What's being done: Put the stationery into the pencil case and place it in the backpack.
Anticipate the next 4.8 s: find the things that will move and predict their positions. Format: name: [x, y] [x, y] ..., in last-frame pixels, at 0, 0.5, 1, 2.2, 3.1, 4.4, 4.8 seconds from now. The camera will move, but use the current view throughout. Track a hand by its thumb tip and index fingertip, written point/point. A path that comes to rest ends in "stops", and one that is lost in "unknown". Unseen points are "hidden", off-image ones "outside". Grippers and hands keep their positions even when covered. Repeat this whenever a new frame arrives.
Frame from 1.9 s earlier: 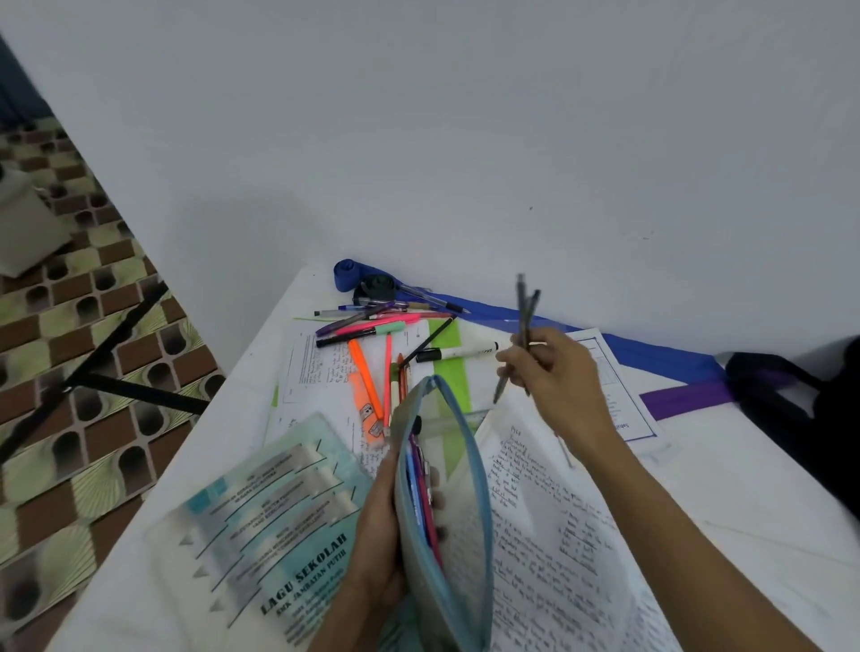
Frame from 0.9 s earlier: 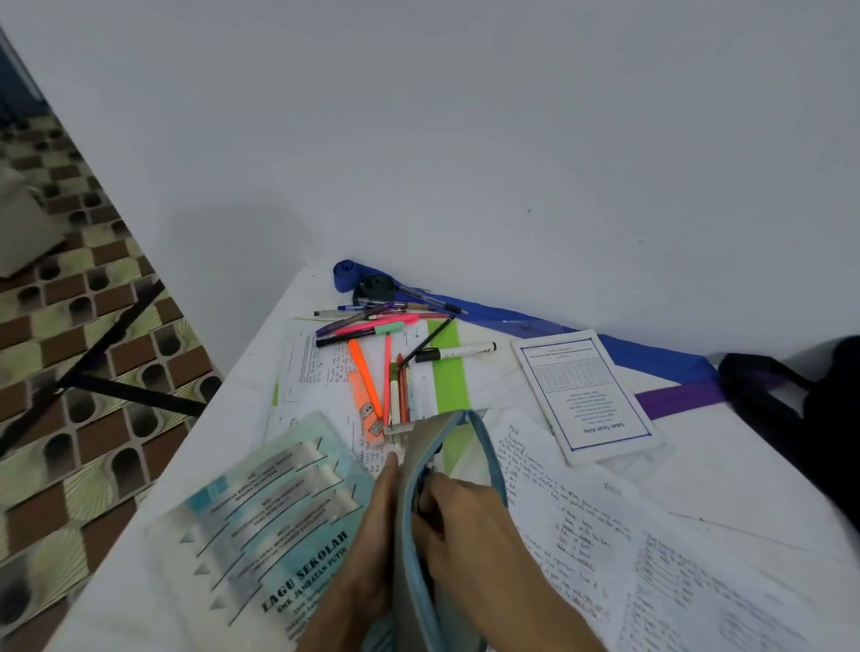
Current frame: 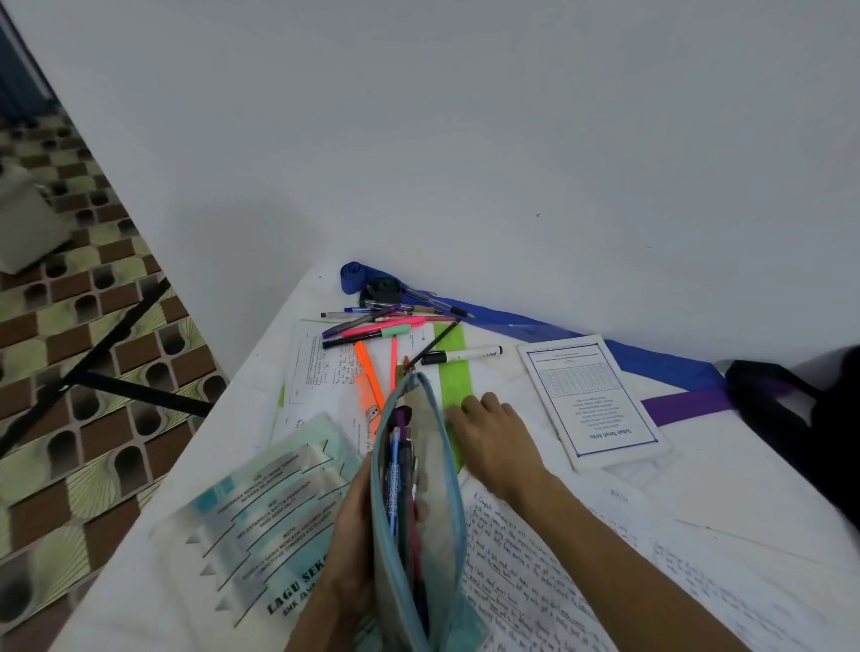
translucent pencil case with blue zipper: [417, 514] [419, 511] [420, 521] [387, 506] [407, 507] hidden hidden
clear plastic ruler: [513, 366] [543, 334] hidden hidden hidden hidden hidden
orange pencil and patterned white pen: [407, 367] [407, 367] [407, 367] [418, 383] [522, 382] hidden hidden
left hand: [383, 457]/[424, 470] [377, 451]/[420, 467] [386, 452]/[423, 451] [344, 456]/[384, 457] [359, 449]/[409, 459] unknown
right hand: [468, 441]/[461, 428] [541, 354]/[529, 353] [409, 545]/[412, 533] [419, 413]/[430, 409] [544, 364]/[541, 367] [397, 395]/[415, 408] [402, 390]/[413, 394]

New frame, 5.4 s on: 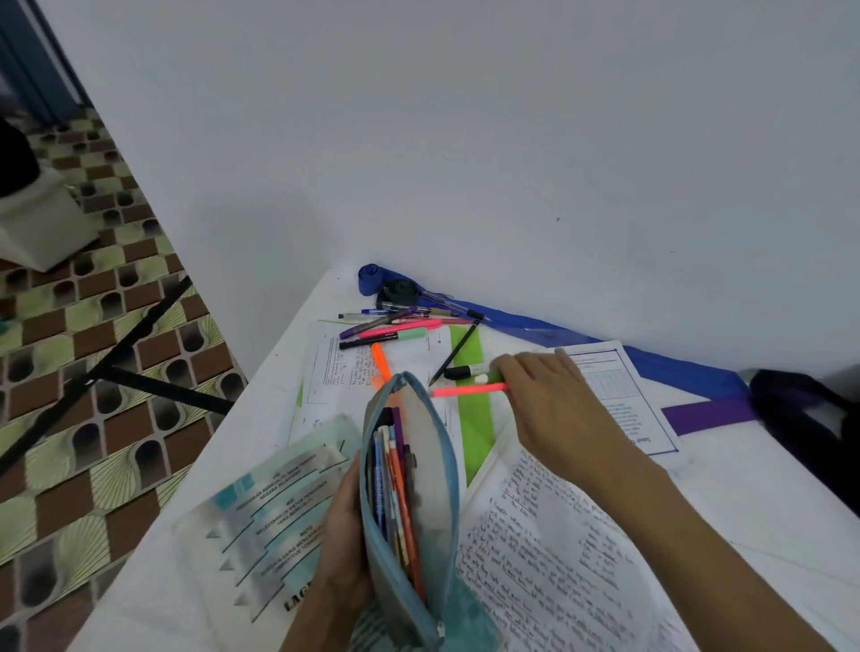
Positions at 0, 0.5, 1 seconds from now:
translucent pencil case with blue zipper: [408, 511] [425, 520] [430, 515]
neon pink pencil and green-white pen: [477, 386] [454, 508] [438, 504]
left hand: [381, 440]/[406, 477] [403, 453]/[449, 455] [416, 452]/[446, 472]
right hand: [520, 389]/[499, 379] [438, 506]/[431, 501] [474, 469]/[448, 452]

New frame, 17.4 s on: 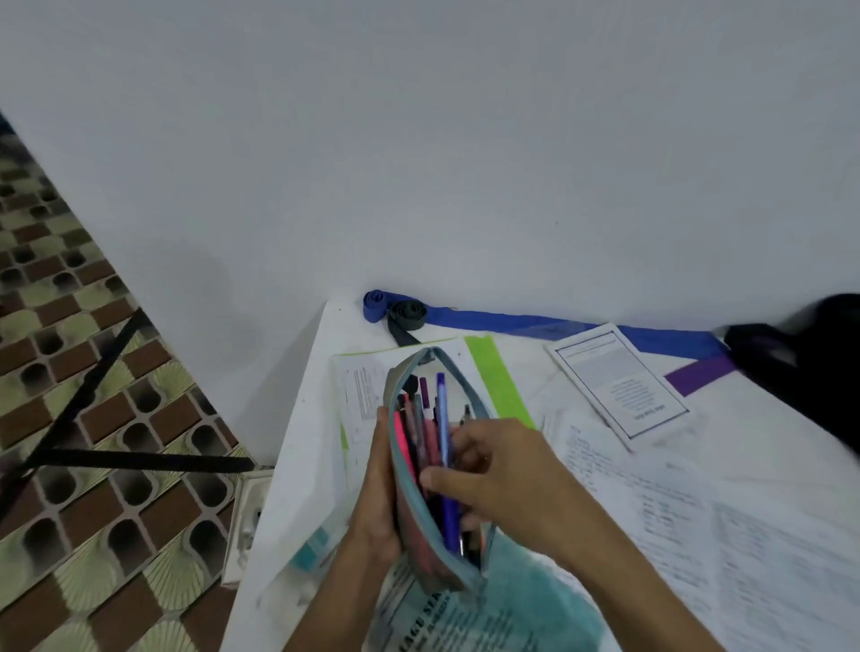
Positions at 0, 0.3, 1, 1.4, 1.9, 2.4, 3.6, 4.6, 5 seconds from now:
translucent pencil case with blue zipper: [435, 473] [477, 516] [719, 581] outside outside outside outside outside outside
orange highlighter with label: hidden hidden [742, 630] [826, 582] hidden hidden hidden hidden hidden
bunch of assorted ballpoint pens: [438, 450] [462, 488] [713, 557] outside outside outside hidden hidden hidden
left hand: [405, 427]/[456, 447] [473, 436]/[497, 458] [714, 531]/[742, 602] outside/[807, 541] [821, 563]/[837, 555] [812, 595]/[828, 589] [804, 581]/[820, 576] [776, 555]/[808, 545] [780, 563]/[794, 554]
right hand: [425, 472]/[444, 472] [483, 488]/[491, 499] [808, 481]/[793, 497] outside outside outside [853, 580]/[834, 590] outside outside

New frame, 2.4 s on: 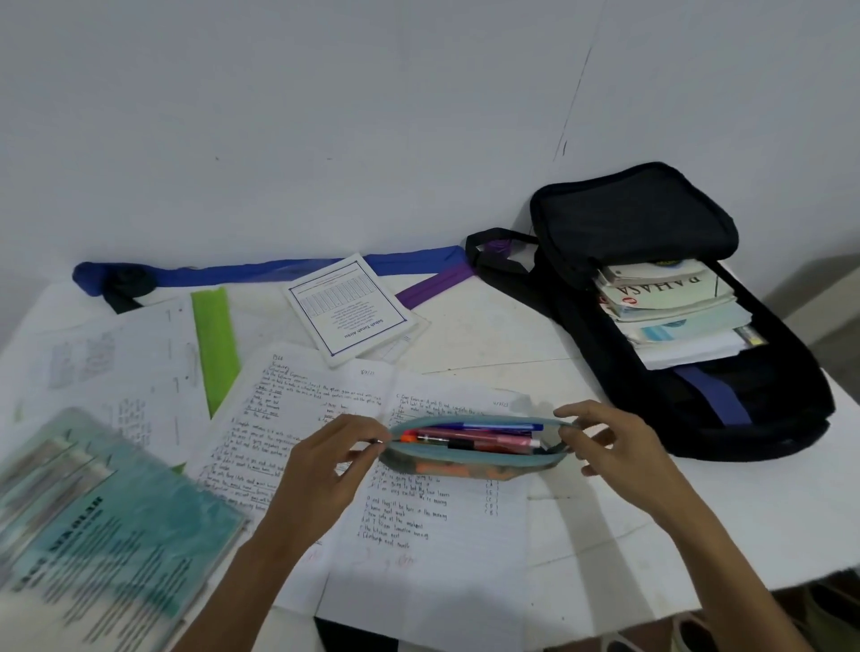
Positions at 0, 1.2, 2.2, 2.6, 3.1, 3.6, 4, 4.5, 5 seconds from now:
translucent pencil case with blue zipper: [473, 448] [452, 448] [457, 430] [448, 435] [435, 432] [661, 299] [780, 205] [816, 205] [820, 287]
black backpack: [669, 316] [669, 316] [669, 316] [669, 316] [669, 316] [669, 316] [661, 335] [693, 306] [674, 342]
left hand: [380, 448]/[387, 439] [380, 438]/[380, 430] [363, 421]/[367, 405] [363, 427]/[364, 416] [374, 416]/[377, 408] [513, 312]/[523, 311] [575, 238]/[552, 237] [606, 177]/[620, 185] [664, 312]/[682, 324]
right hand: [564, 432]/[554, 417] [397, 426]/[392, 438] [546, 405]/[530, 397] [503, 464]/[484, 394] [471, 465]/[480, 423] [676, 312]/[665, 308] [788, 193]/[752, 213] [849, 190]/[788, 202] [849, 282]/[785, 310]

